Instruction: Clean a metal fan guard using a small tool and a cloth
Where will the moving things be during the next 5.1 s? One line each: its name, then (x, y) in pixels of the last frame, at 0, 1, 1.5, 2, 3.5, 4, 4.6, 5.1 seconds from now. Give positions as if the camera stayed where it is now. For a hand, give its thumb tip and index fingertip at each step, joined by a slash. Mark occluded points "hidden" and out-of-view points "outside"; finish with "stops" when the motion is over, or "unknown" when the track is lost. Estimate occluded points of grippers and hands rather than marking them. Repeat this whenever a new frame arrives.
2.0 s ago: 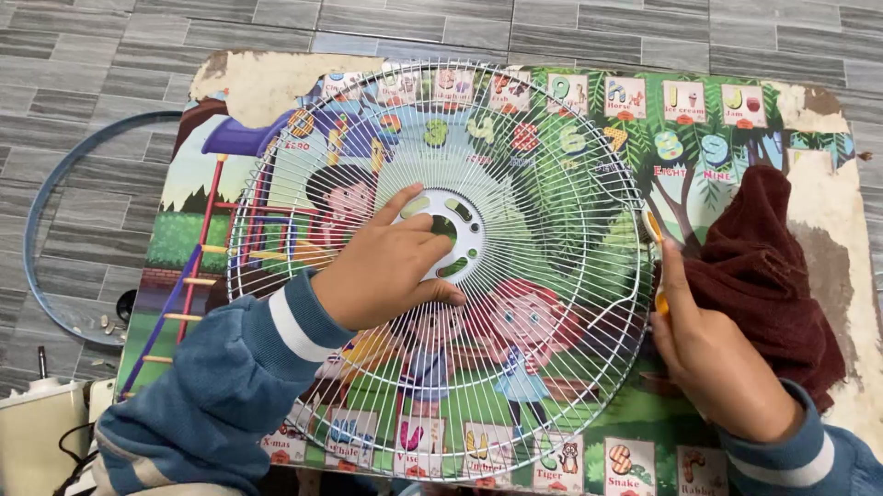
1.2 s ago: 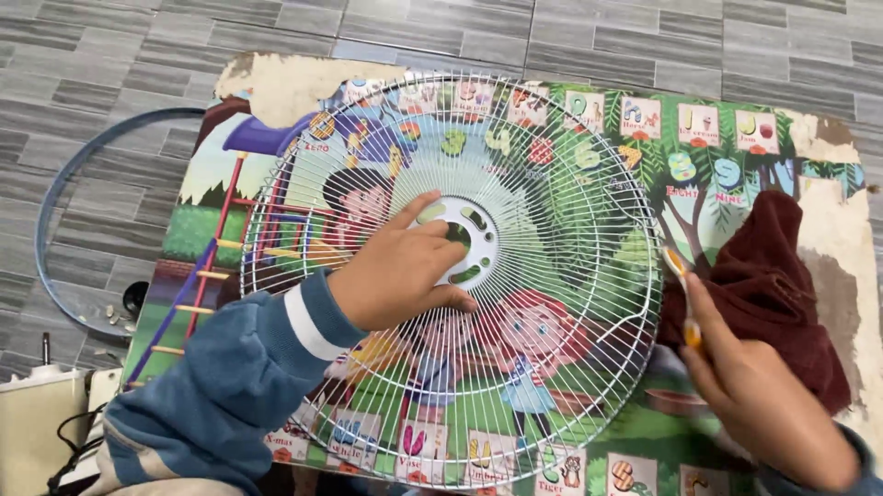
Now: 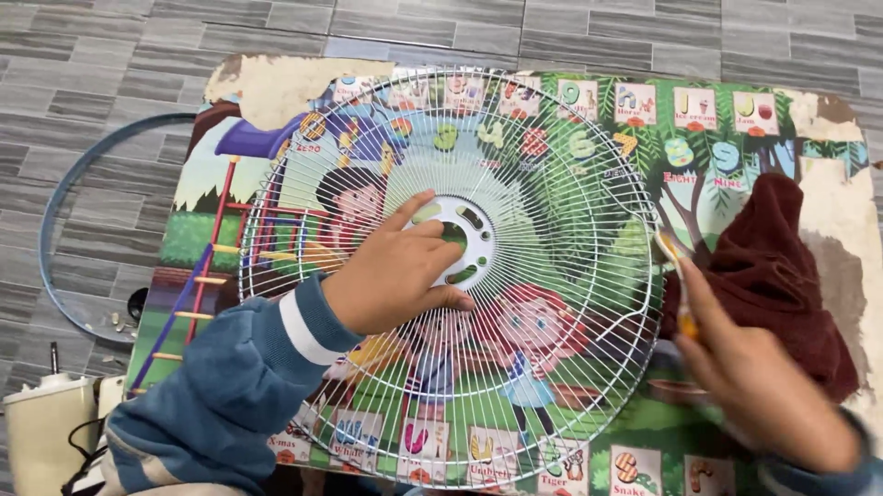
orange and white toothbrush: (686, 314) (684, 311) (681, 316) (702, 333) (696, 335) (685, 319) (695, 311) (655, 285)
right hand: (684, 352)/(694, 263) (684, 348)/(691, 256) (678, 350)/(688, 261) (704, 379)/(702, 287) (697, 371)/(693, 277) (680, 350)/(695, 265) (696, 345)/(679, 239) (670, 318)/(642, 224)

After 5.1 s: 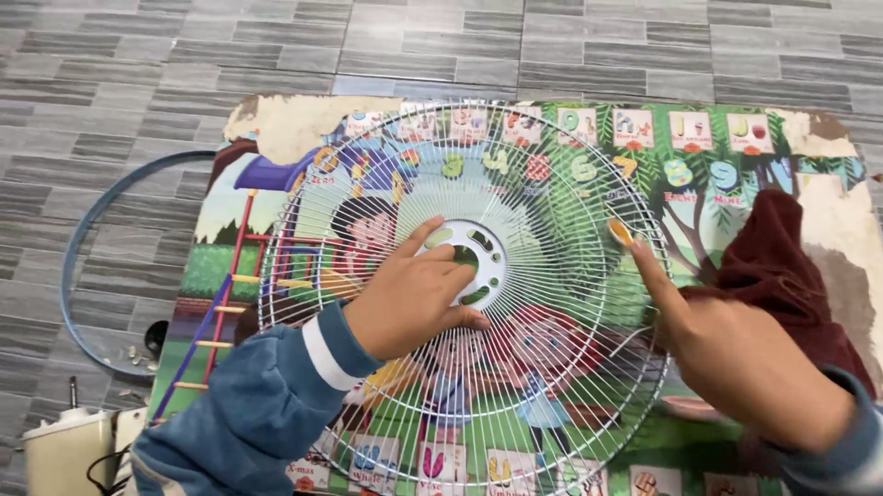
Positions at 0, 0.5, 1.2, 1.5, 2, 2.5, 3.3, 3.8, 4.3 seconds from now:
orange and white toothbrush: (662, 295) (649, 282) (667, 290) (651, 276) (655, 286) (665, 285) (652, 291) (647, 286) (644, 310)
right hand: (680, 327)/(646, 235) (652, 306)/(635, 223) (671, 318)/(644, 231) (653, 308)/(632, 224) (656, 315)/(635, 232) (673, 317)/(643, 227) (657, 317)/(636, 226) (644, 307)/(636, 225) (648, 333)/(631, 249)

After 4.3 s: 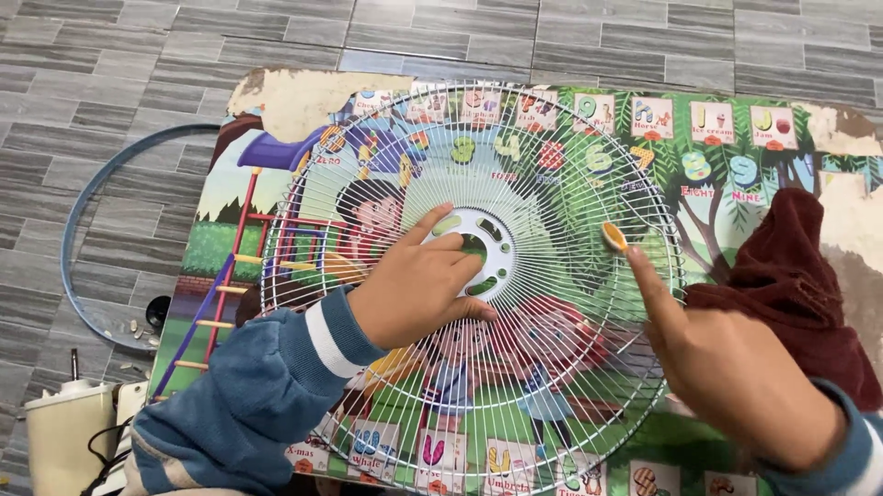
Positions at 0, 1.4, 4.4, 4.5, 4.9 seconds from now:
round wire fan guard: (469, 266) (469, 258) (458, 246) (458, 246) (476, 242)
orange and white toothbrush: (655, 306) (651, 278) (642, 250) (645, 248) (685, 282)
left hand: (495, 324)/(466, 282) (498, 316)/(468, 273) (258, 238)/(243, 242) (466, 249)/(476, 239) (491, 242)/(489, 230)
right hand: (657, 329)/(645, 242) (652, 303)/(647, 218) (641, 262)/(639, 195) (642, 269)/(641, 198) (678, 297)/(678, 221)

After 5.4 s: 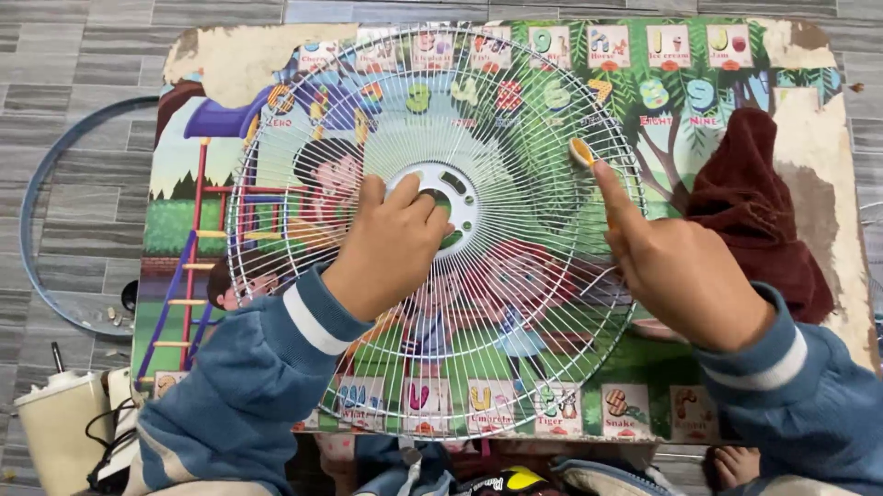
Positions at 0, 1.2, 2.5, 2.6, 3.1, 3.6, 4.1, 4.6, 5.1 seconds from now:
orange and white toothbrush: (615, 222) (632, 226) (608, 257) (622, 242) (615, 253) (604, 264) (604, 252) (617, 242) (628, 231)
right hand: (617, 241)/(613, 165) (616, 239)/(607, 160) (611, 261)/(612, 184) (615, 257)/(614, 184) (615, 264)/(613, 184) (606, 267)/(602, 192) (605, 256)/(602, 180) (614, 256)/(612, 181) (615, 240)/(598, 162)

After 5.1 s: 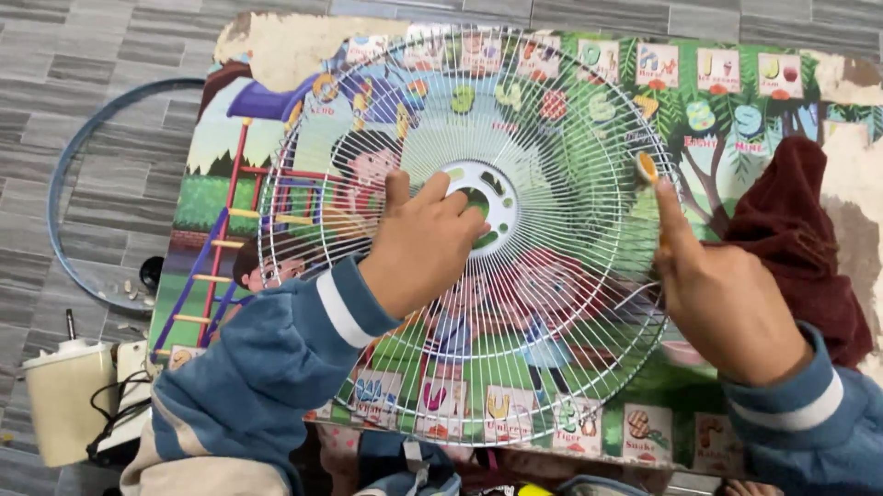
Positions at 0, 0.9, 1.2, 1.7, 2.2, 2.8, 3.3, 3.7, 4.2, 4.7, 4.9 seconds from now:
round wire fan guard: (470, 220) (469, 218) (470, 223) (467, 221) (465, 217) (461, 220) (450, 210) (452, 208) (454, 213) (470, 208) (474, 210)
orange and white toothbrush: (666, 245) (669, 243) (653, 260) (640, 261) (697, 266) (680, 297) (671, 247) (687, 245) (689, 286) (698, 255) (711, 247)
left hand: (479, 229)/(472, 228) (474, 227)/(472, 222) (475, 227)/(472, 223) (473, 226)/(469, 222) (471, 222)/(467, 217) (469, 219)/(460, 216) (463, 208)/(454, 206) (464, 205)/(456, 203) (459, 213)/(459, 208) (466, 211)/(463, 206) (461, 213)/(470, 206)
right hand: (651, 254)/(642, 173) (656, 258)/(649, 178) (657, 259)/(663, 180) (645, 258)/(648, 181) (694, 285)/(711, 204) (674, 303)/(699, 225) (667, 266)/(683, 189) (687, 258)/(688, 184) (696, 295)/(698, 218) (698, 277)/(703, 206) (713, 272)/(713, 198)

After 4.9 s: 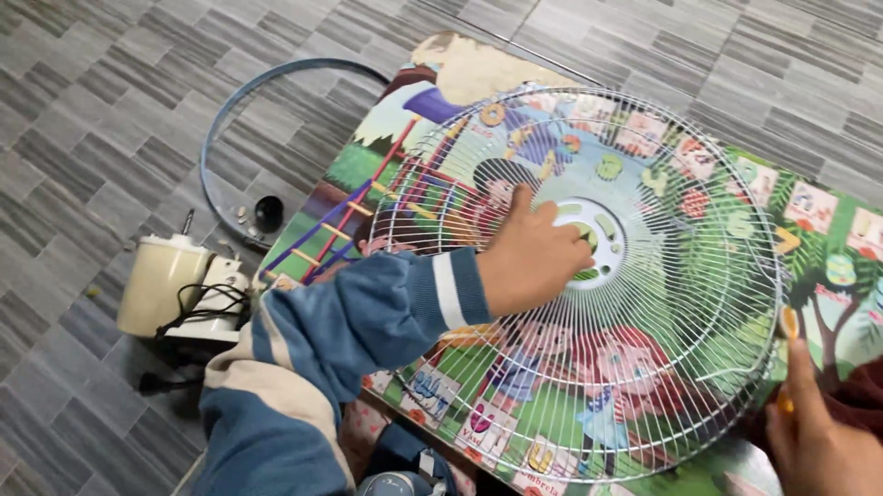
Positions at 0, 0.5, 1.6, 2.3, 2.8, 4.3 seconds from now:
round wire fan guard: (578, 265) (562, 266) (558, 265) (560, 271) (557, 270) (568, 261)
orange and white toothbrush: (788, 397) (771, 413) (762, 400) (760, 419) (752, 432) (765, 411)
right hand: (780, 422)/(807, 350) (766, 433)/(788, 357) (754, 421)/(789, 349) (758, 445)/(796, 368) (747, 459)/(787, 381) (748, 427)/(791, 349)

